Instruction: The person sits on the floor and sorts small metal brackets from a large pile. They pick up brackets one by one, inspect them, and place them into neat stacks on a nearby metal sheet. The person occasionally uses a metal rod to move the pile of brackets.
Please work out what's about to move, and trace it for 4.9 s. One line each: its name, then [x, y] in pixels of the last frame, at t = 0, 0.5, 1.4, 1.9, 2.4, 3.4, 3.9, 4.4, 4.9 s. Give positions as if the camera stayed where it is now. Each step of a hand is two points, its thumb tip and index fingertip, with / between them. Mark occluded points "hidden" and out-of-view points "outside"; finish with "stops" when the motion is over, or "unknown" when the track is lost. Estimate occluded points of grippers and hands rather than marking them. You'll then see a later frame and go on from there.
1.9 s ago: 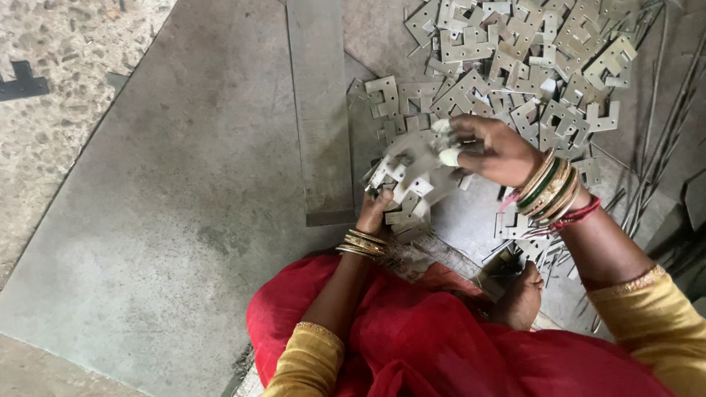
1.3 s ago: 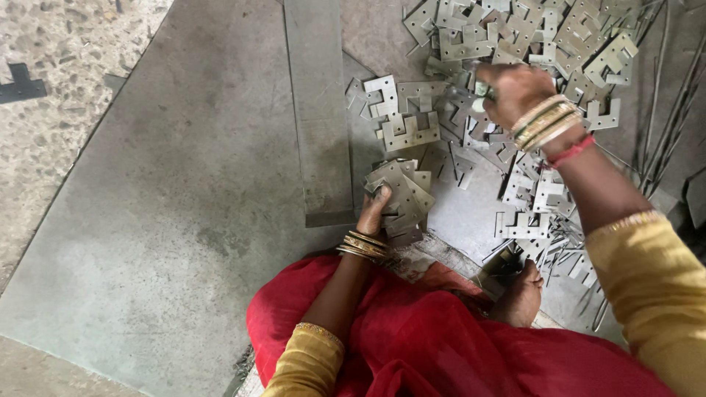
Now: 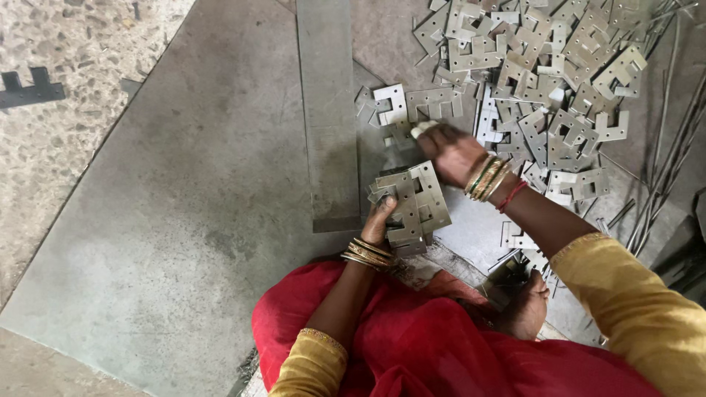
stack of E-shaped metal brackets: [413, 203] [409, 206] [402, 204] [408, 202] [408, 203] [404, 201] [408, 204] [400, 209] [382, 197]
E-shaped metal bracket: [390, 105] [390, 105] [390, 105] [390, 105] [396, 120] [384, 127] [447, 157] hidden hidden
E-shaped metal bracket: [434, 103] [434, 103] [425, 121] [411, 202] hidden hidden hidden hidden hidden
E-shaped metal bracket: [406, 141] [402, 223] hidden hidden hidden hidden hidden hidden hidden
left hand: [393, 197]/[398, 182] [392, 195]/[406, 186] [388, 197]/[388, 181] [394, 200]/[398, 179] [398, 197]/[400, 185] [393, 200]/[402, 187] [404, 202]/[405, 180] [398, 202]/[405, 189] [372, 192]/[379, 176]
right hand: [441, 147]/[422, 126] [464, 133]/[448, 105] [445, 129]/[431, 97] [447, 157]/[451, 132] [413, 133]/[429, 99] [397, 144]/[404, 110] [467, 158]/[467, 151] [440, 180]/[444, 168] [414, 148]/[429, 126]

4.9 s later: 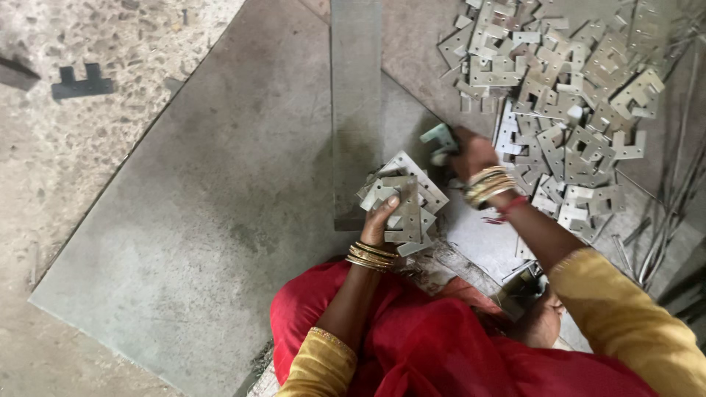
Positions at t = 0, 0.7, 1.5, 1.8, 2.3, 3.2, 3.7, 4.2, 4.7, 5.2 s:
stack of E-shaped metal brackets: [404, 202] [377, 172] [360, 198] [364, 200] [365, 200] [362, 196] [379, 191] [370, 141] outside outside
left hand: [394, 197]/[401, 182] [377, 200]/[367, 152] [340, 179]/[333, 155] [327, 174]/[338, 154] [321, 177]/[333, 149] [317, 177]/[329, 143] [370, 214]/[367, 165] [361, 165]/[360, 114] outside [450, 179]/[439, 143]
right hand: [437, 156]/[454, 135] [389, 202]/[411, 149] [376, 222]/[370, 176] [379, 222]/[386, 165] [375, 222]/[384, 165] [358, 222]/[387, 153] [398, 219]/[405, 186] [391, 258]/[375, 226] [398, 254]/[382, 225] [469, 215]/[468, 197]

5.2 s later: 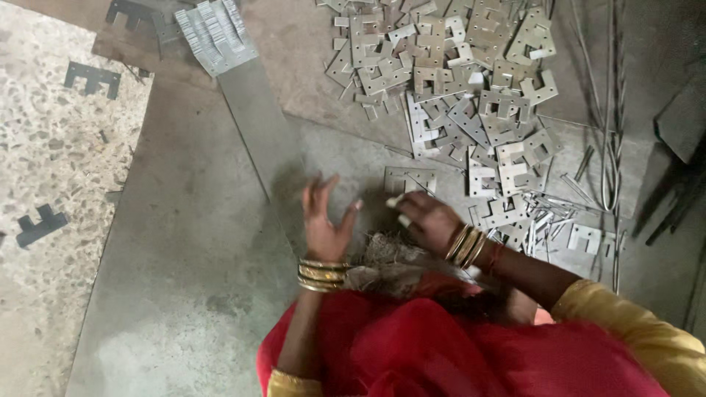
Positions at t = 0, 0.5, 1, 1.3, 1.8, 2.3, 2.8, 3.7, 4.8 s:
stack of E-shaped metal brackets: hidden hidden hidden hidden hidden hidden [406, 212] [418, 236] [404, 222]
E-shaped metal bracket: [410, 180] [410, 180] [427, 176] [401, 161] [404, 171] [396, 199] hidden hidden hidden
thin metal rod: hidden hidden [529, 178] [573, 100] [548, 71] [517, 109] hidden hidden hidden
left hand: [360, 198]/[335, 171] [424, 232]/[416, 217] [423, 187]/[426, 166] [403, 180]/[400, 154] [413, 188]/[390, 167] [407, 191]/[401, 183] [405, 215]/[406, 191] [423, 233]/[418, 204] [388, 210]/[398, 201]
right hand: [402, 220]/[393, 204] [511, 179]/[534, 172] [545, 180]/[552, 178] [579, 124]/[573, 110] [560, 96]/[566, 94] [537, 142]/[525, 118] [475, 125]/[483, 122] [529, 175]/[518, 153] [458, 186]/[457, 156]

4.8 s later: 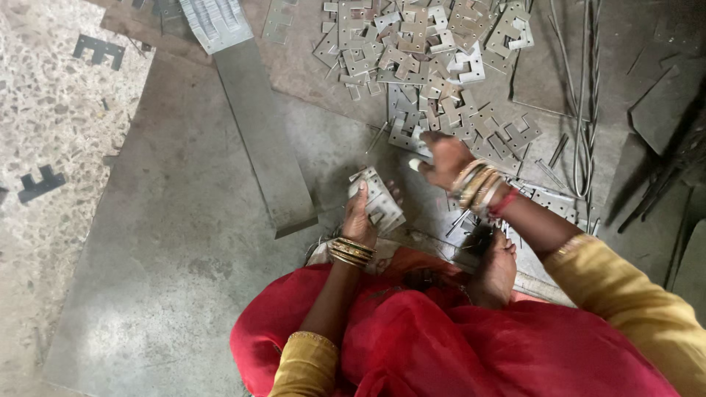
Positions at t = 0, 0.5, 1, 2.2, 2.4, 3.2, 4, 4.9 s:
E-shaped metal bracket: hidden hidden [439, 128] [410, 169] [376, 203] hidden hidden hidden
left hand: [362, 186]/[373, 181] [349, 185]/[381, 187] [343, 186]/[385, 182] [375, 192]/[383, 188] [376, 193]/[383, 189] [357, 186]/[393, 191] [359, 190]/[379, 180] [370, 189]/[397, 190]
right hand: [429, 169]/[430, 143] [433, 166]/[424, 148] [453, 153]/[447, 134] [454, 144]/[442, 126] [507, 134]/[494, 115] [472, 141]/[450, 126] [455, 168]/[469, 155] [529, 159]/[521, 127]

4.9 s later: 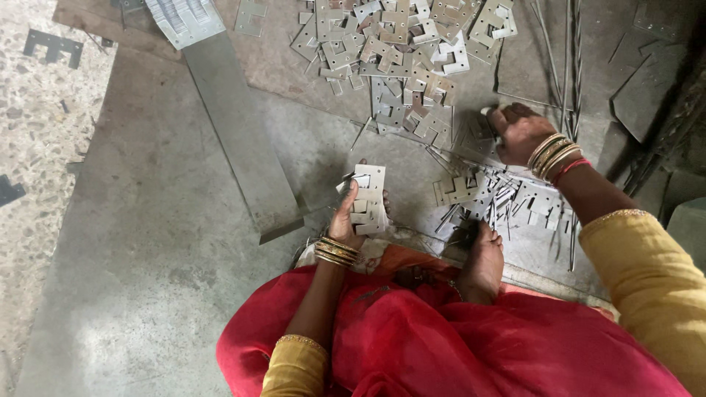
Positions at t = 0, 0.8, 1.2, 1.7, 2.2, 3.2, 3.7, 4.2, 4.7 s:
stack of E-shaped metal brackets: [366, 198] [366, 201] [371, 201] [378, 210] [368, 208] [365, 212] [348, 212] [352, 207] [356, 204]
E-shaped metal bracket: hidden hidden hidden hidden hidden hidden [414, 101] [417, 129] [365, 204]
left hand: [349, 182]/[376, 183] [352, 184]/[376, 185] [355, 182]/[381, 185] [364, 188]/[389, 190] [336, 180]/[377, 186] [356, 190]/[378, 192] [351, 194]/[362, 198] [365, 205]/[361, 194] [341, 191]/[360, 189]
right hand: [506, 148]/[498, 116] [508, 139]/[510, 104] [477, 156]/[464, 135] [481, 165]/[483, 138] [461, 171]/[439, 158] [444, 155]/[427, 133] [425, 105]/[423, 82] [436, 133]/[431, 119] [397, 185]/[381, 170]

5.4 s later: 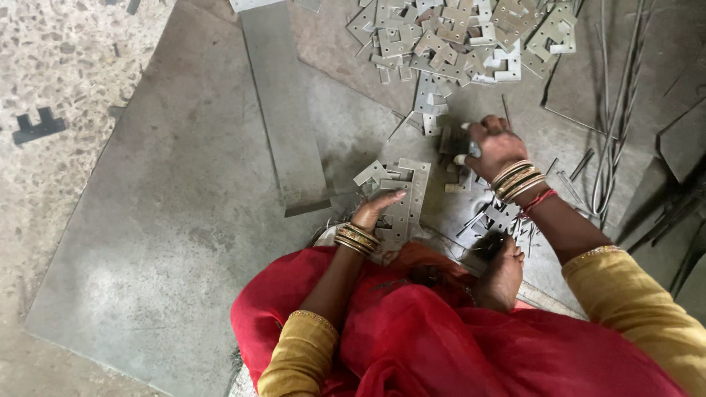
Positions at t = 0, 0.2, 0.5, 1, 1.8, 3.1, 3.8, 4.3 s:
stack of E-shaped metal brackets: [397, 201] [396, 201] [393, 197] [392, 196] [393, 196] [369, 193] [355, 192] [349, 193]
E-shaped metal bracket: [452, 146] [452, 145] [449, 155] [397, 185] hidden hidden hidden hidden
left hand: [392, 193]/[402, 191] [384, 187]/[395, 187] [386, 187]/[391, 179] [391, 189]/[396, 181] [393, 190]/[398, 183] [363, 196]/[371, 190] [348, 195]/[352, 183] [343, 196]/[348, 186]
right hand: [467, 162]/[474, 130] [457, 158]/[462, 129] [470, 146]/[461, 131] [476, 170]/[479, 155] [467, 160]/[483, 123] [490, 174]/[486, 163] [433, 145]/[412, 130] [471, 220]/[455, 221]

